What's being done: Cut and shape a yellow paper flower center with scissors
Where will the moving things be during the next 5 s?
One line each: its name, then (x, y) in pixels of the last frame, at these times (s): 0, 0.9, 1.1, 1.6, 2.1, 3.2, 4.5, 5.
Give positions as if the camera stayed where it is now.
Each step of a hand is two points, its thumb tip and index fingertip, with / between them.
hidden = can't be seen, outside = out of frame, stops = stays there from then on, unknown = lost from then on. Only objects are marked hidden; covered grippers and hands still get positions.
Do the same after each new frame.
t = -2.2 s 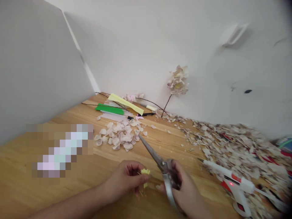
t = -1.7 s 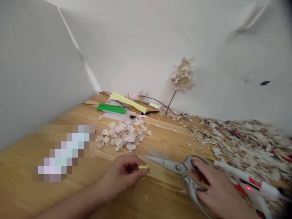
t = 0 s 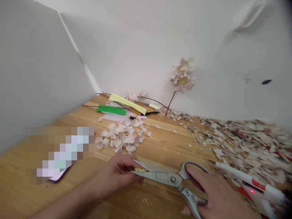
silver scissors: (176, 180) (178, 182) (178, 182) (180, 183) (181, 183) (179, 159) (177, 155) (182, 156)
yellow paper flower center: (141, 171) (140, 171) (140, 172) (138, 172) (137, 173) (135, 160) (135, 156) (142, 157)
left hand: (143, 178)/(150, 178) (144, 178)/(144, 184) (144, 178)/(144, 185) (144, 180)/(144, 186) (147, 182)/(143, 191) (145, 164)/(140, 152) (141, 164)/(136, 149) (147, 159)/(142, 149)
right hand: (184, 207)/(189, 188) (186, 202)/(192, 189) (189, 202)/(192, 190) (192, 197)/(194, 190) (193, 191)/(199, 191) (183, 167)/(186, 166) (186, 166)/(186, 164) (146, 166)/(147, 165)

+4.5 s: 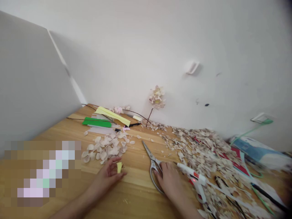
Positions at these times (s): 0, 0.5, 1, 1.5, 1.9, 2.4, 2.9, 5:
yellow paper flower center: (120, 167) (125, 167) (147, 163) (148, 176) (141, 171) (143, 171) (145, 181) (138, 169)
left hand: (124, 172)/(121, 160) (129, 168)/(126, 160) (143, 172)/(143, 165) (157, 181)/(153, 194) (147, 175)/(145, 187) (147, 176)/(145, 192) (150, 189)/(151, 190) (143, 174)/(136, 162)
right hand: (158, 170)/(159, 168) (128, 174)/(129, 172) (144, 168)/(145, 173) (146, 182)/(152, 186) (138, 181)/(142, 181) (141, 183)/(140, 183) (144, 196)/(142, 191) (139, 175)/(147, 171)

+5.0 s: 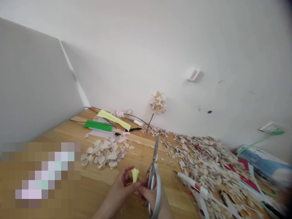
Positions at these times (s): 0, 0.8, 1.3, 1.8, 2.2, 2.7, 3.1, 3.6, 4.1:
silver scissors: (154, 167) hidden hidden (160, 172) (158, 172) (155, 172) (155, 172) (156, 173) (147, 174)
yellow paper flower center: (135, 176) (139, 174) (139, 175) (138, 176) (138, 178) (135, 180) (135, 183) (141, 179) (140, 192)
left hand: (139, 181)/(134, 168) (144, 179)/(146, 181) (124, 167)/(124, 164) (143, 180)/(148, 185) (145, 185)/(147, 188) unknown

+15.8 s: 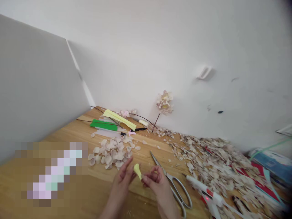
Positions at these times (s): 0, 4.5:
left hand: (133, 162)/(132, 157) (136, 164)/(141, 165)

